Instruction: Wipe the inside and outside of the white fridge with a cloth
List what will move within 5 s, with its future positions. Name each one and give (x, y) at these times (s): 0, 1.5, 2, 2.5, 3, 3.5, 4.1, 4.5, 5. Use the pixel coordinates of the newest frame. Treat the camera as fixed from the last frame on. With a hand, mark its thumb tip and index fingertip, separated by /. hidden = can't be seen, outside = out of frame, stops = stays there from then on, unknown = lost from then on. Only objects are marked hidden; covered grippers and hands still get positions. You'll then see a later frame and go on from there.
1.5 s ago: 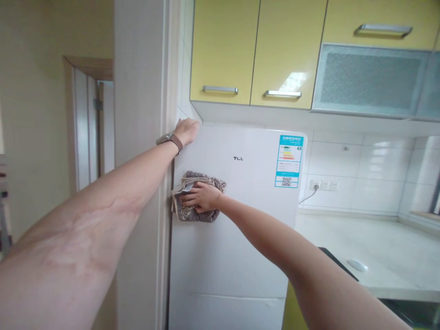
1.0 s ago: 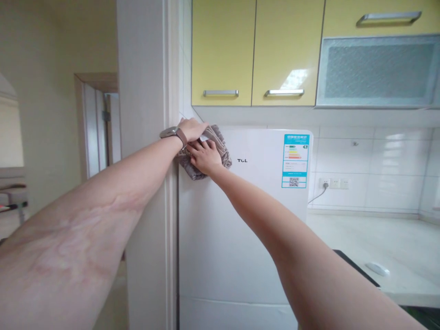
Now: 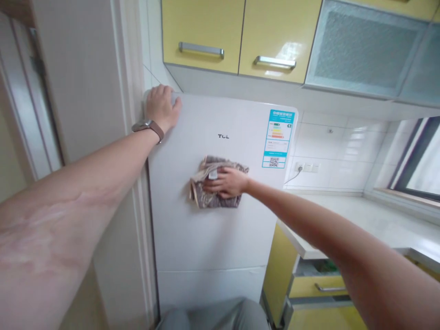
brown patterned cloth: (219, 183) (256, 230) (250, 128) (228, 206) (230, 240) (264, 236) (259, 116) (234, 144) (220, 184)
right hand: (219, 195)/(205, 190) (257, 236)/(244, 240) (244, 137)/(244, 119) (227, 215)/(216, 206) (228, 249)/(219, 246) (265, 240)/(258, 245) (253, 124)/(255, 110) (228, 153)/(225, 137) (217, 195)/(207, 183)

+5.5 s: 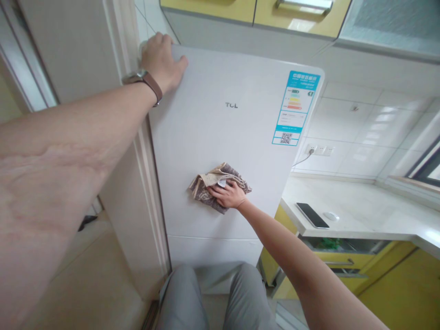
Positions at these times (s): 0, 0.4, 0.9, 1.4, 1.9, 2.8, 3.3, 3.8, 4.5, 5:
brown patterned cloth: (220, 187) (219, 209) (217, 227) (226, 127) (237, 113) (218, 176) (213, 217) (210, 184) (203, 108) (182, 216)
left hand: (184, 59)/(175, 47) (184, 58)/(176, 47) (187, 58)/(184, 48) (192, 51)/(180, 46) (183, 56)/(175, 46) (183, 57)/(175, 48) (183, 58)/(176, 47) (192, 51)/(183, 47) (182, 49)/(177, 47) (182, 55)/(178, 48)
right hand: (217, 198)/(207, 190) (216, 219)/(207, 216) (214, 235)/(210, 237) (222, 137)/(212, 127) (231, 124)/(227, 103) (215, 186)/(204, 175) (211, 227)/(204, 225) unknown

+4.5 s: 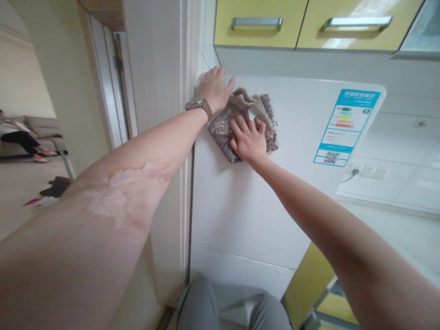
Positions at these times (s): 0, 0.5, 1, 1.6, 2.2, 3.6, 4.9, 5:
brown patterned cloth: (243, 126) (208, 224) (244, 249) (294, 162) (338, 94) (285, 255) (302, 97) (288, 104)
left hand: (231, 78)/(226, 76) (230, 82)/(227, 77) (226, 85)/(225, 71) (228, 85)/(227, 72) (228, 86)/(227, 74) (231, 81)/(222, 66) (233, 86)/(227, 77) (233, 89)/(227, 77)
right hand: (233, 137)/(230, 118) (202, 234)/(196, 229) (243, 255)/(236, 256) (289, 173)/(285, 166) (325, 107)/(331, 91) (283, 258)/(282, 257) (297, 107)/(300, 87) (282, 111)/(284, 92)

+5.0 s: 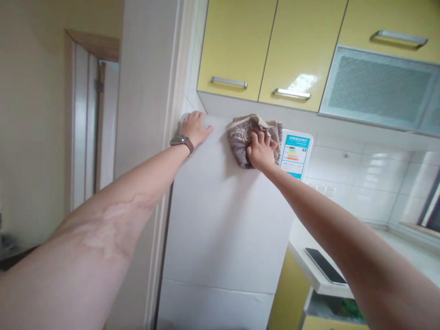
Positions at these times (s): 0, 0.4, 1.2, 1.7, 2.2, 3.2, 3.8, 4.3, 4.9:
brown patterned cloth: (254, 141) (253, 140) (252, 149) (256, 154) (253, 179) (196, 163) (179, 259) (185, 227) (223, 139)
left hand: (211, 126)/(206, 117) (230, 133)/(231, 120) (259, 168)/(260, 138) (271, 159)/(270, 127) (262, 191)/(272, 170) (204, 168)/(194, 150) (182, 257)/(176, 249) (187, 223)/(179, 214) (224, 138)/(214, 123)
right hand: (250, 146)/(250, 132) (249, 143)/(246, 131) (290, 136)/(286, 134) stops

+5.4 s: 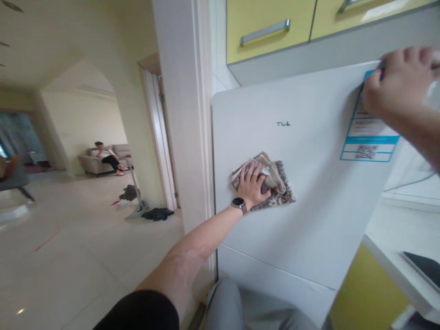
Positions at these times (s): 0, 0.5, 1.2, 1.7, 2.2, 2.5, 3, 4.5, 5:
brown patterned cloth: (263, 182) (258, 246) (264, 185) (286, 105) (293, 162) (295, 200) (283, 264) (362, 169) (318, 270)
left hand: (271, 190)/(267, 175) (264, 257)/(270, 242) (270, 195)/(277, 177) (294, 110)/(290, 87) (306, 176)/(311, 149) (305, 213)/(314, 193) (288, 275)/(302, 269) (382, 180)/(403, 156) (324, 279)/(341, 279)

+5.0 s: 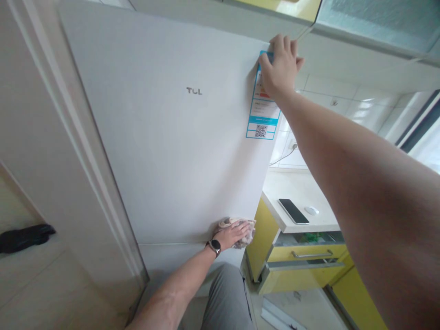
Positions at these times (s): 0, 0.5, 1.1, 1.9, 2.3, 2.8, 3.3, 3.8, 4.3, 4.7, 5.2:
brown patterned cloth: (236, 232) (196, 230) (178, 113) (192, 68) (189, 68) (163, 62) (123, 49) (137, 55) (221, 69) (217, 71) (196, 71)
left hand: (239, 236)/(249, 231) (198, 233)/(212, 228) (189, 117)/(183, 90) (206, 63)/(197, 25) (201, 53)/(190, 24) (175, 38)/(158, 16) (117, 17)/outside (150, 32)/(138, 7) (240, 61)/(232, 27) (236, 65)/(228, 32) (212, 63)/(207, 38)
right hand: (265, 59)/(266, 53) (264, 59)/(266, 54) (265, 59)/(264, 55) (264, 53)/(264, 53) (263, 58)/(264, 55) (263, 58)/(263, 52) (260, 47)/(259, 54) (261, 49)/(261, 57) (264, 51)/(264, 54) (264, 61)/(264, 58) (263, 62)/(264, 58)

